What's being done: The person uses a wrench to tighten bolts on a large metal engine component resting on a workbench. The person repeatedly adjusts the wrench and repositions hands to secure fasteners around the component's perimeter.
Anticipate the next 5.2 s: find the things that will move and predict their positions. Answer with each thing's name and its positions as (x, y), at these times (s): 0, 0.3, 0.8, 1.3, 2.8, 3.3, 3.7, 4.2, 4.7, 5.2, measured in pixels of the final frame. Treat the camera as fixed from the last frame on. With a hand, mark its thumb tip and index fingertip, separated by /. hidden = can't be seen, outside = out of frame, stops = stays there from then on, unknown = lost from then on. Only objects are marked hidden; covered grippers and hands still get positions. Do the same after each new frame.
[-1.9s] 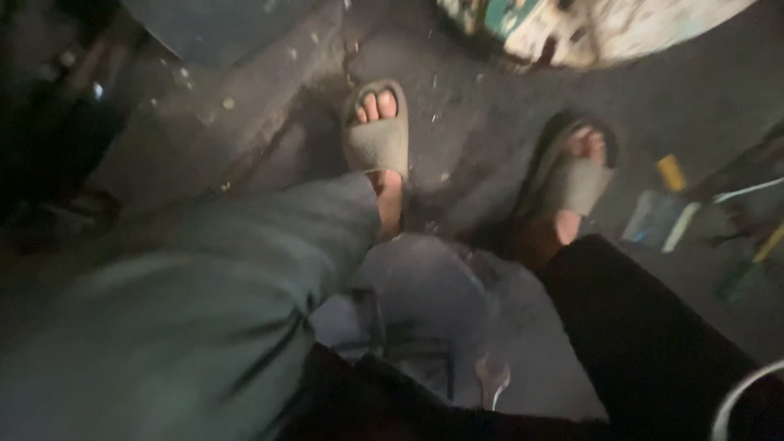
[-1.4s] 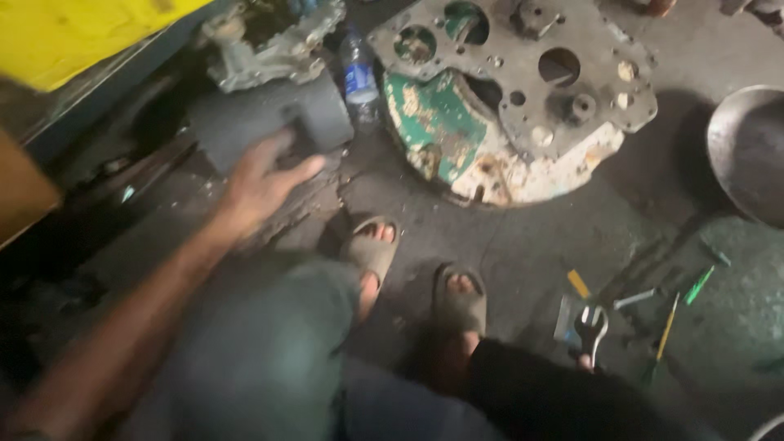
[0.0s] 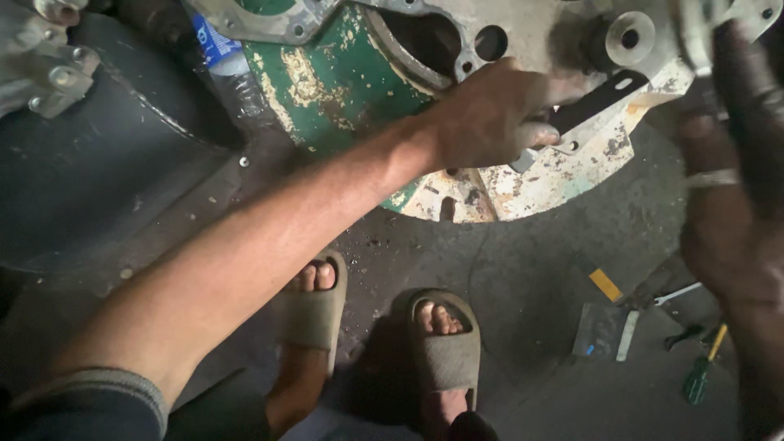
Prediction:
large silver open-end wrench: (701, 55) (734, 56) (671, 57) (686, 59) (646, 63) (635, 45) (642, 42) (609, 62) (691, 39) (623, 72)
flat black scraper blade: (586, 105) (590, 108) (586, 120) (585, 122) (585, 122) (568, 120) (562, 120) (556, 113) (563, 83) (571, 113)
left hand: (560, 135)/(596, 77) (552, 136)/(588, 77) (560, 149)/(596, 90) (558, 145)/(599, 88) (553, 151)/(589, 97) (547, 147)/(573, 102) (534, 149)/(564, 106) (537, 143)/(562, 93) (549, 128)/(554, 66) (552, 147)/(575, 90)
right hand: (684, 129)/(720, 47) (686, 121)/(679, 102) (657, 128)/(677, 55) (666, 135)/(684, 71) (649, 129)/(674, 48) (648, 102)/(679, 24) (633, 113)/(674, 20) (609, 139)/(627, 60) (694, 116)/(727, 37) (628, 137)/(654, 70)

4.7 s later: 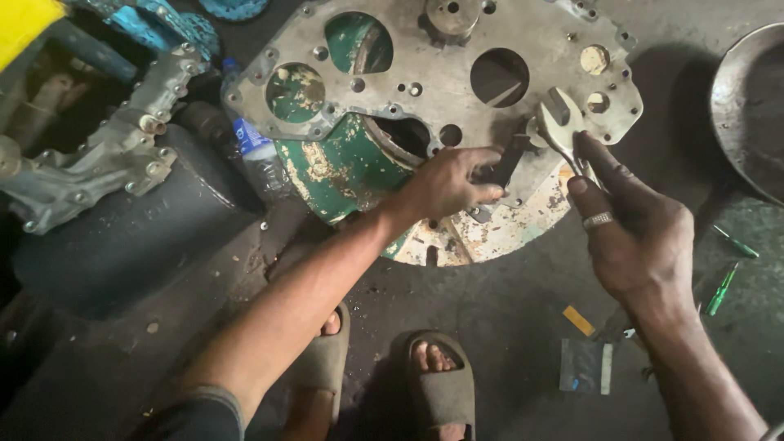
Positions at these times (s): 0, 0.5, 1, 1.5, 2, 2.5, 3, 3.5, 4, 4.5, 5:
large silver open-end wrench: (568, 140) (541, 157) (542, 156) (565, 151) (538, 166) (546, 156) (548, 146) (553, 122) (535, 124) (554, 121) (560, 152)
flat black scraper blade: (508, 163) (518, 183) (518, 186) (527, 184) (515, 192) (514, 181) (486, 165) (489, 163) (494, 142) (499, 133) (515, 178)
left hand: (502, 195)/(501, 151) (508, 209)/(520, 167) (501, 210)/(515, 173) (509, 210)/(518, 171) (507, 215)/(521, 178) (498, 204)/(505, 164) (498, 178)/(487, 153) (495, 184)/(492, 164) (489, 171)/(498, 138) (490, 177)/(507, 116) (493, 204)/(503, 179)
right hand: (578, 185)/(590, 138) (552, 199)/(561, 155) (556, 195)/(561, 155) (574, 196)/(586, 152) (549, 210)/(558, 168) (553, 190)/(562, 156) (559, 185)/(556, 118) (566, 155)/(565, 106) (545, 155)/(537, 103) (564, 156)/(572, 112) (567, 190)/(572, 142)

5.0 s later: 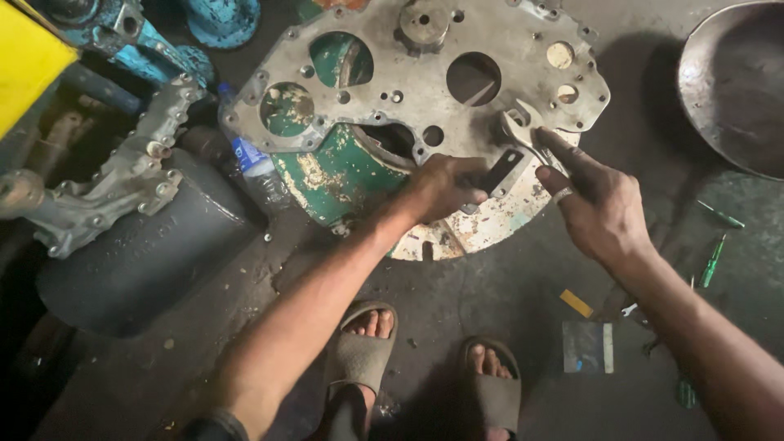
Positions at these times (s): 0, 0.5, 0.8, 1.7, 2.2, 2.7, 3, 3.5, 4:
large silver open-end wrench: (533, 142) (526, 156) (515, 156) (529, 150) (543, 137) (550, 129) (544, 130) (540, 133) (538, 125)
left hand: (480, 198)/(488, 174) (480, 196)/(485, 173) (479, 197)/(481, 162) (491, 195)/(492, 162) (494, 192)/(498, 156) (491, 192)/(492, 156) (491, 188)/(493, 148) (488, 194)/(488, 159) (485, 195)/(483, 158)
right hand: (542, 176)/(543, 132) (534, 197)/(543, 157) (518, 197)/(521, 148) (529, 181)/(540, 133) (544, 172)/(557, 131) (553, 162)/(570, 116) (552, 178)/(567, 142) (545, 170)/(558, 133) (545, 157)/(552, 121)

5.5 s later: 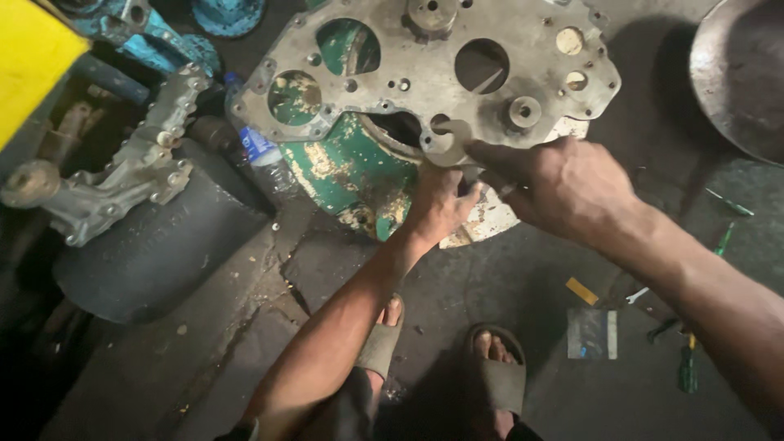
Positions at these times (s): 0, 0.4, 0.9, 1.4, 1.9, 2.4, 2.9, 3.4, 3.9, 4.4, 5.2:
large silver open-end wrench: (463, 152) (461, 149) (470, 152) (464, 152) (459, 152) (476, 147) (474, 145) (474, 125) (481, 133) (495, 129) (513, 132)
flat black scraper blade: (466, 184) (471, 188) (470, 183) (468, 187) (469, 189) (472, 180) (472, 177) (471, 172) (451, 168) (483, 161) (495, 160)
left hand: (479, 188)/(469, 172) (484, 190)/(472, 185) (484, 190)/(481, 172) (483, 191)/(478, 175) (482, 192)/(472, 186) (484, 189)/(480, 178) (481, 189)/(472, 172) (485, 190)/(472, 176) (466, 183)/(458, 178) (488, 179)/(473, 156) (489, 184)/(494, 153)
right hand: (498, 185)/(472, 144) (482, 173)/(464, 130) (496, 185)/(475, 144) (489, 184)/(476, 146) (493, 192)/(472, 149) (499, 184)/(484, 143) (504, 187)/(488, 145) (502, 168)/(492, 123) (514, 175)/(506, 119) (520, 174)/(512, 123) (541, 177)/(532, 135)

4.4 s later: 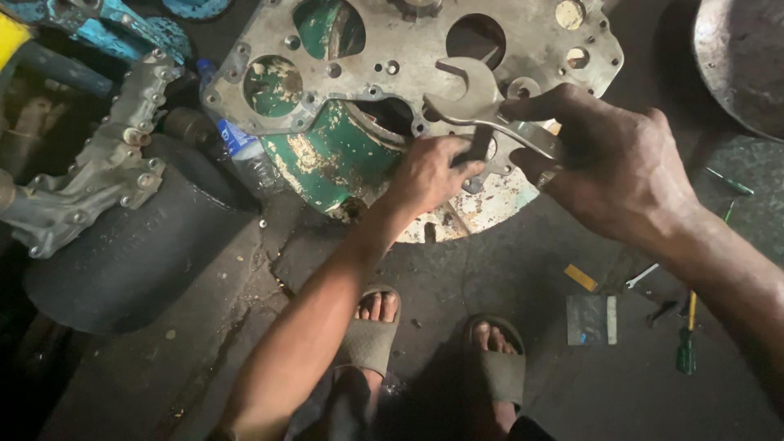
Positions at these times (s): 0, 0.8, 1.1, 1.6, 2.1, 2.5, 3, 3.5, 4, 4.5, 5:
large silver open-end wrench: (492, 113) (510, 115) (512, 113) (511, 116) (505, 123) (533, 91) (540, 95) (528, 105) (521, 107) (520, 104) (528, 104)
flat black scraper blade: (478, 146) (491, 146) (492, 143) (490, 145) (488, 147) (496, 144) stops
left hand: (484, 165)/(467, 141) (485, 171)/(489, 138) (483, 170)/(490, 144) (478, 173)/(483, 151) (485, 174)/(486, 145) (487, 168)/(490, 134) (481, 173)/(490, 145) (479, 177)/(489, 149) (479, 177)/(490, 154) (480, 176)/(494, 140) (480, 175)/(489, 150)
right hand: (521, 162)/(511, 106) (541, 163)/(531, 118) (535, 163)/(529, 109) (542, 168)/(530, 119) (536, 172)/(532, 126) (552, 149)/(551, 99) (542, 138)/(553, 87) (536, 150)/(545, 96) (535, 154)/(542, 105) (528, 148)/(534, 100) (531, 147)/(544, 99)

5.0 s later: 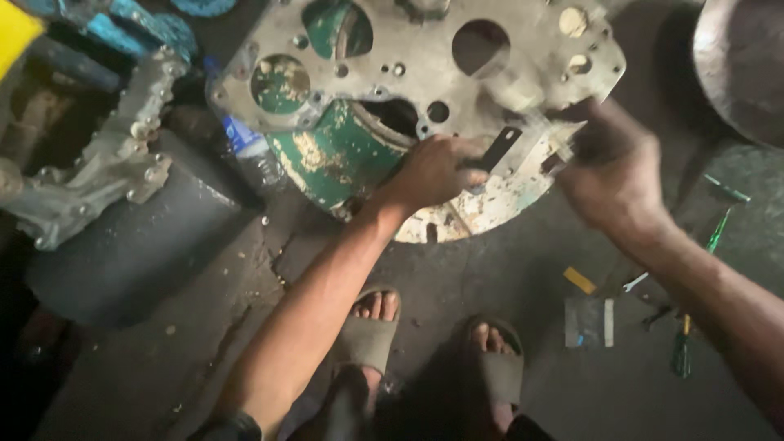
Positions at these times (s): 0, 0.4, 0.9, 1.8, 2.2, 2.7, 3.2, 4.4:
large silver open-end wrench: (532, 110) (513, 130) (508, 106) (449, 138) (454, 133) (469, 134) (477, 121) (476, 135)
flat black scraper blade: (497, 148) (492, 154) (491, 148) (454, 171) (461, 166) (463, 166) (452, 152) (463, 164)
left hand: (482, 179)/(491, 153) (482, 183)/(485, 159) (481, 177)/(480, 166) (471, 175)/(455, 169) (476, 176)/(456, 163) (478, 182)/(465, 177) (468, 168)/(455, 162) (473, 176)/(457, 179)
right hand: (533, 151)/(547, 105) (546, 178)/(540, 129) (538, 162)/(530, 110) (507, 168)/(461, 138) (491, 163)/(457, 120) (510, 171)/(481, 131) (519, 169)/(507, 123) (515, 172)/(492, 135)

